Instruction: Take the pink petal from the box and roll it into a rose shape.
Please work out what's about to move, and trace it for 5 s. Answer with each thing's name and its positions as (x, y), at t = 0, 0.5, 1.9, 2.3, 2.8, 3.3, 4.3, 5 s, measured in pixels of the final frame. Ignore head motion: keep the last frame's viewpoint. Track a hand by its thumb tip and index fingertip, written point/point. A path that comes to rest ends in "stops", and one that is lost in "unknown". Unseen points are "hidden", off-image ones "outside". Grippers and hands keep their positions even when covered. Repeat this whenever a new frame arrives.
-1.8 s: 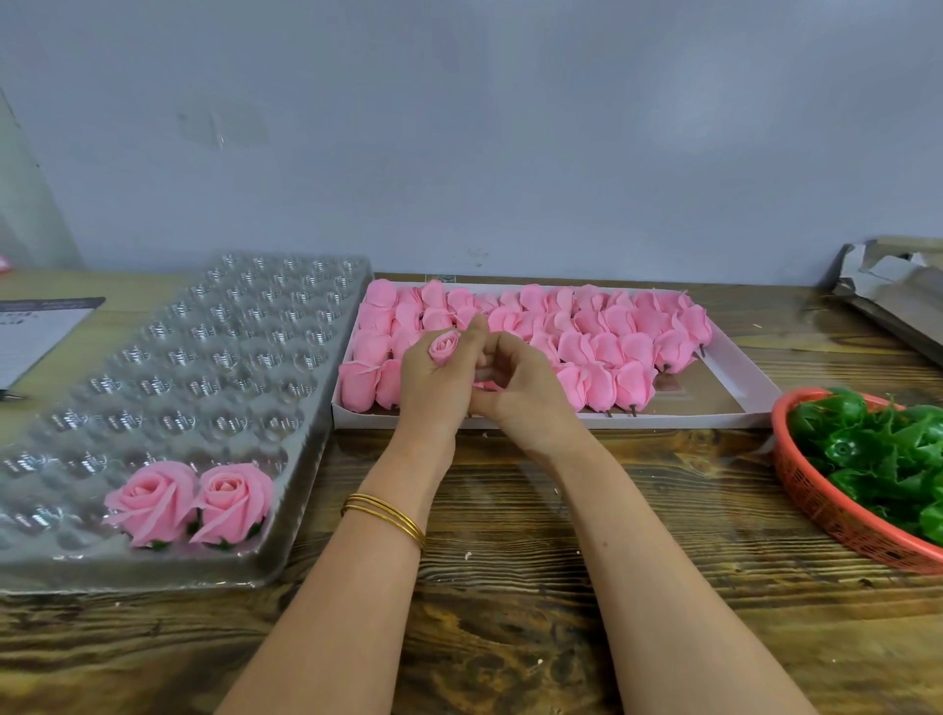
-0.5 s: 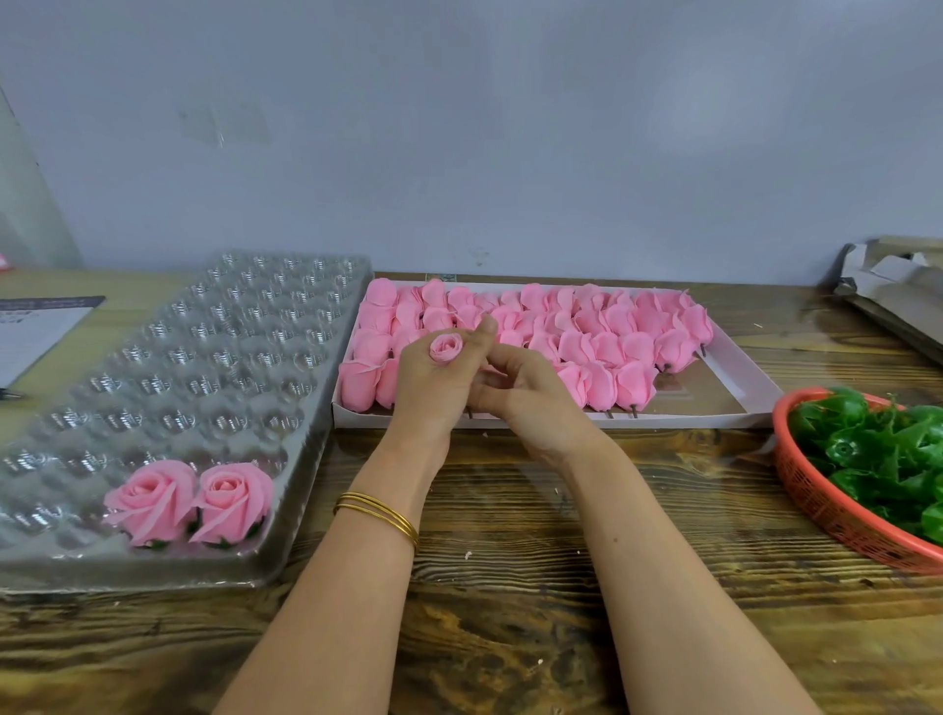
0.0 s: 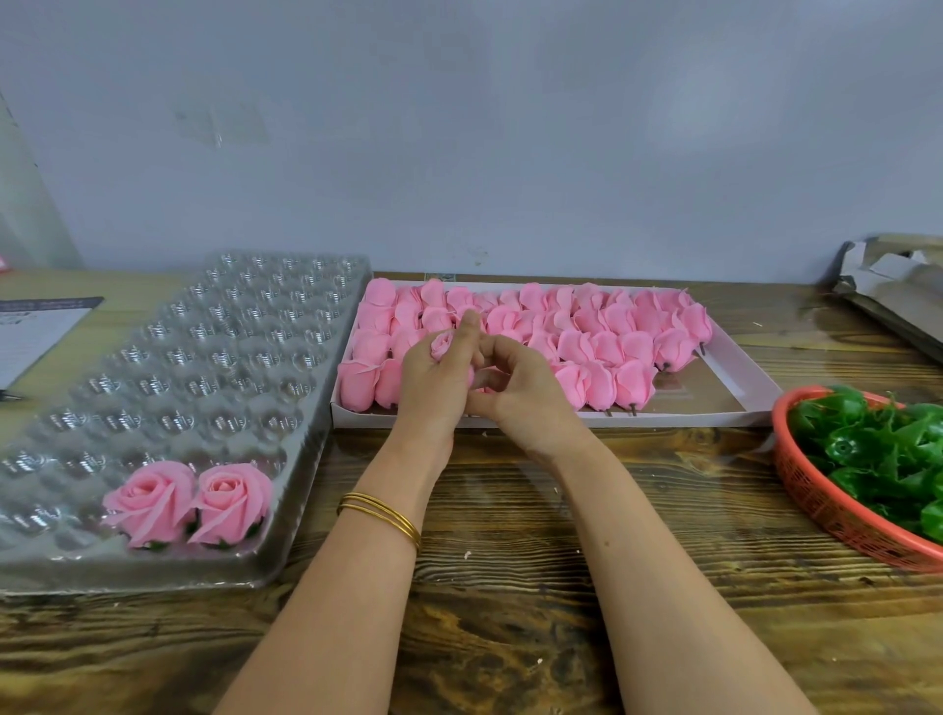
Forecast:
pink rose bud: (442, 346) (444, 347) (464, 363) (463, 365) (464, 359) (443, 346) stops
left hand: (477, 307)/(486, 355) (492, 312)/(499, 342) (507, 327)/(513, 334) (504, 330)/(514, 346) (488, 330)/(510, 351) (477, 309)/(474, 326) (473, 307)/(489, 353) (481, 307)/(492, 355)
right hand: (450, 399)/(455, 363) (452, 390)/(434, 347) (468, 340)/(463, 330) (465, 346)/(464, 329) (479, 329)/(460, 334) (453, 400)/(452, 361) (450, 400)/(452, 361) (452, 391)/(441, 362)

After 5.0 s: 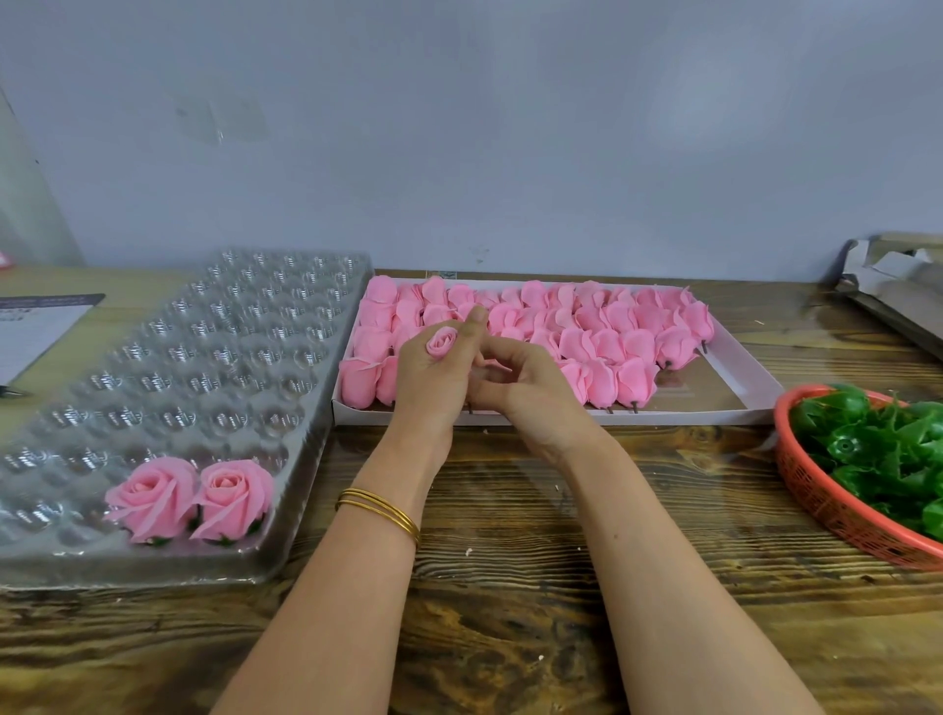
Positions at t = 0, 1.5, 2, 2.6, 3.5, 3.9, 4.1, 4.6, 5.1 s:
pink rose bud: (441, 342) (445, 342) (464, 352) (465, 363) (442, 340) stops
left hand: (483, 304)/(494, 353) (489, 312)/(497, 341) (487, 331)/(495, 360) (504, 329)/(517, 334) (483, 305)/(497, 338) (481, 309)/(485, 355) (471, 302)/(479, 358) (490, 308)/(500, 346) (474, 302)/(485, 340)
right hand: (454, 388)/(443, 359) (464, 390)/(449, 345) (482, 337)/(478, 332) (465, 343)/(469, 335) (455, 395)/(453, 353) (451, 381)/(434, 351) (451, 399)/(438, 353) (452, 384)/(438, 346) (451, 394)/(454, 360)

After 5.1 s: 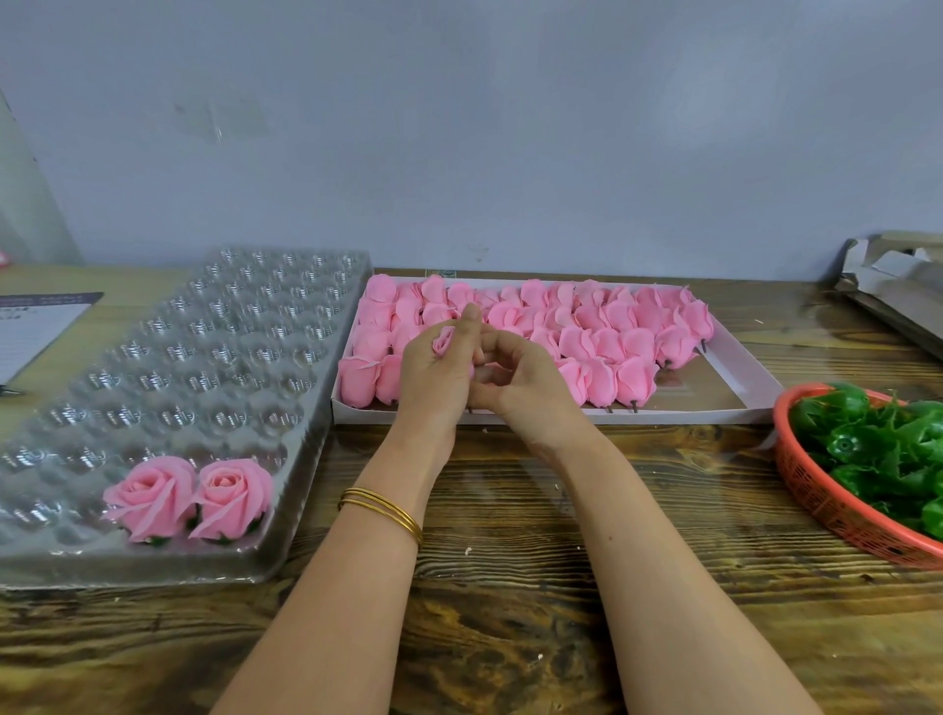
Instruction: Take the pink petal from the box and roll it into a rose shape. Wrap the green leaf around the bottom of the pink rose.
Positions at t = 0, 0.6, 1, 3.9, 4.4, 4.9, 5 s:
pink rose bud: (443, 342) (448, 345) (464, 361) (506, 380) stops
red basket of green leaves: (874, 473) (874, 473) (874, 473) (874, 473) (874, 473) (825, 453) (811, 454)
left hand: (473, 301)/(485, 339) (476, 311)/(485, 342) (497, 327)/(521, 338) (544, 382)/(532, 417) (536, 370)/(534, 409) (542, 372)/(527, 414) (540, 372)/(528, 414)
right hand: (451, 392)/(454, 359) (480, 357)/(470, 338) (465, 343)/(464, 337) unknown

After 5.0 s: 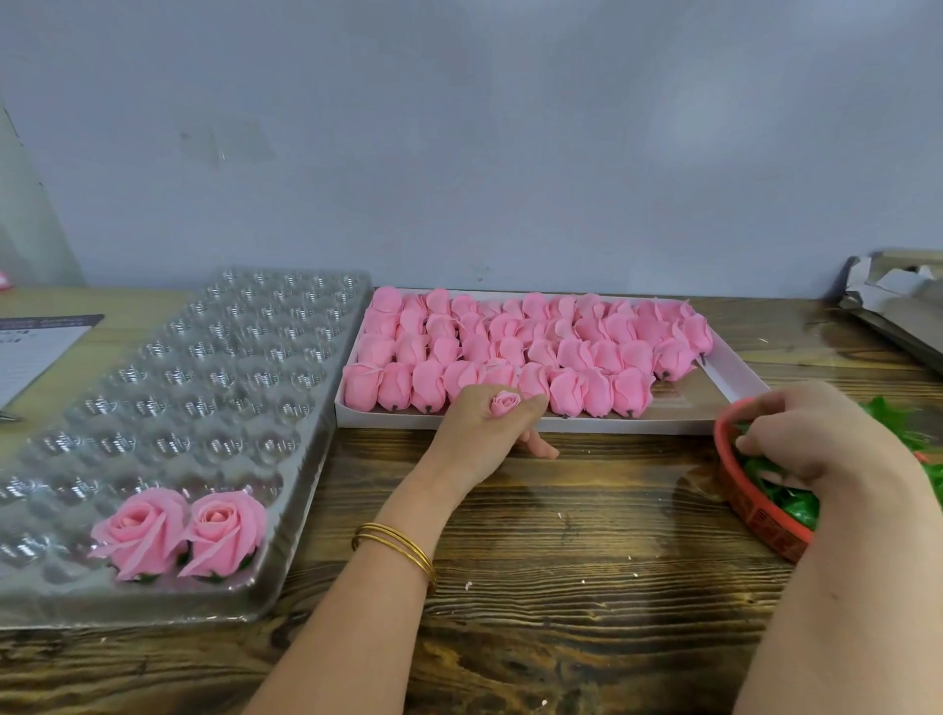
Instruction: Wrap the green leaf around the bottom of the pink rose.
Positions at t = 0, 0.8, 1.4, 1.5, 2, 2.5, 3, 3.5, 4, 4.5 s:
pink rose bud: (504, 402) (505, 403) (501, 401) (501, 401) (498, 398) (473, 384) (443, 390) (450, 385) (452, 383) (460, 385)
green leaf calyx: hidden hidden hidden hidden hidden (546, 361) (503, 381) (478, 399) stops
red basket of green leaves: (825, 489) (783, 490) stops
left hand: (542, 397)/(530, 439) (542, 398)/(536, 437) (537, 394)/(532, 437) (536, 395)/(529, 435) (536, 390)/(537, 433) (501, 360)/(529, 411) (443, 334)/(457, 376) (440, 326)/(466, 367) (441, 326)/(467, 371) (453, 327)/(478, 380)
right hand: (752, 454)/(712, 437) (698, 443)/(673, 434) (678, 402)/(684, 403) (690, 392)/(686, 395) (721, 345)/(701, 328) (547, 362)/(536, 345) (504, 401)/(496, 362) (481, 426)/(476, 387) (464, 425)/(470, 382) (468, 427)/(472, 385)

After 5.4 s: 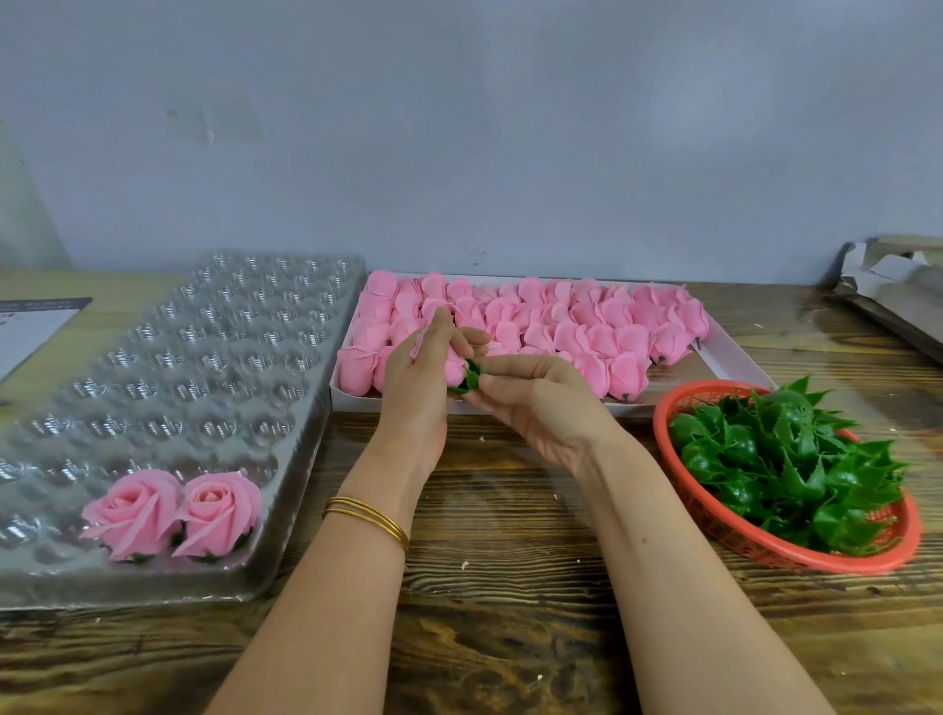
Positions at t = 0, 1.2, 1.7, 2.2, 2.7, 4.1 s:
left hand: (445, 309)/(467, 357) (439, 304)/(476, 343) (441, 302)/(481, 335) (451, 307)/(490, 320) (448, 308)/(468, 353) (453, 313)/(469, 359)
right hand: (478, 389)/(465, 369) (456, 396)/(464, 368) (465, 378)/(455, 370) (461, 385)/(456, 363) (466, 373)/(455, 377) (459, 383)/(450, 366)

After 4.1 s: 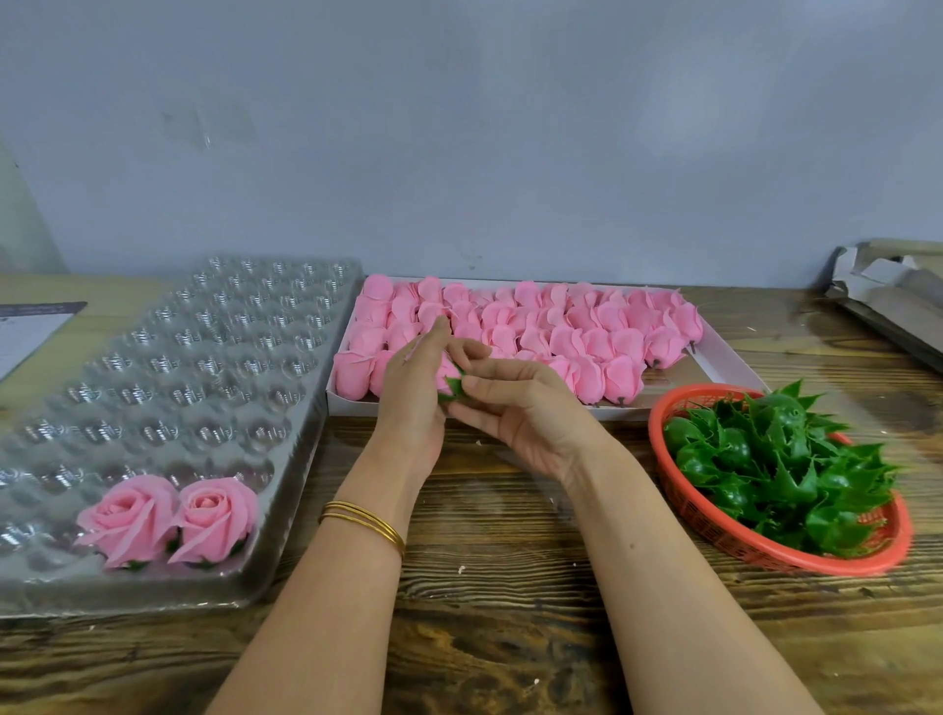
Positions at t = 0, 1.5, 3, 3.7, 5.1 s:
pink rose bud: (446, 372) (464, 340) (452, 358) stops
green leaf calyx: (454, 388) (470, 364) hidden hidden hidden
left hand: (449, 318)/(465, 363) (513, 359)/(498, 344) (487, 343)/(492, 362) (455, 354)/(481, 360) (462, 357)/(481, 371)
right hand: (456, 388)/(447, 370) (471, 367)/(460, 353) (467, 324)/(461, 333) (424, 350)/(429, 327) (465, 350)/(446, 330)

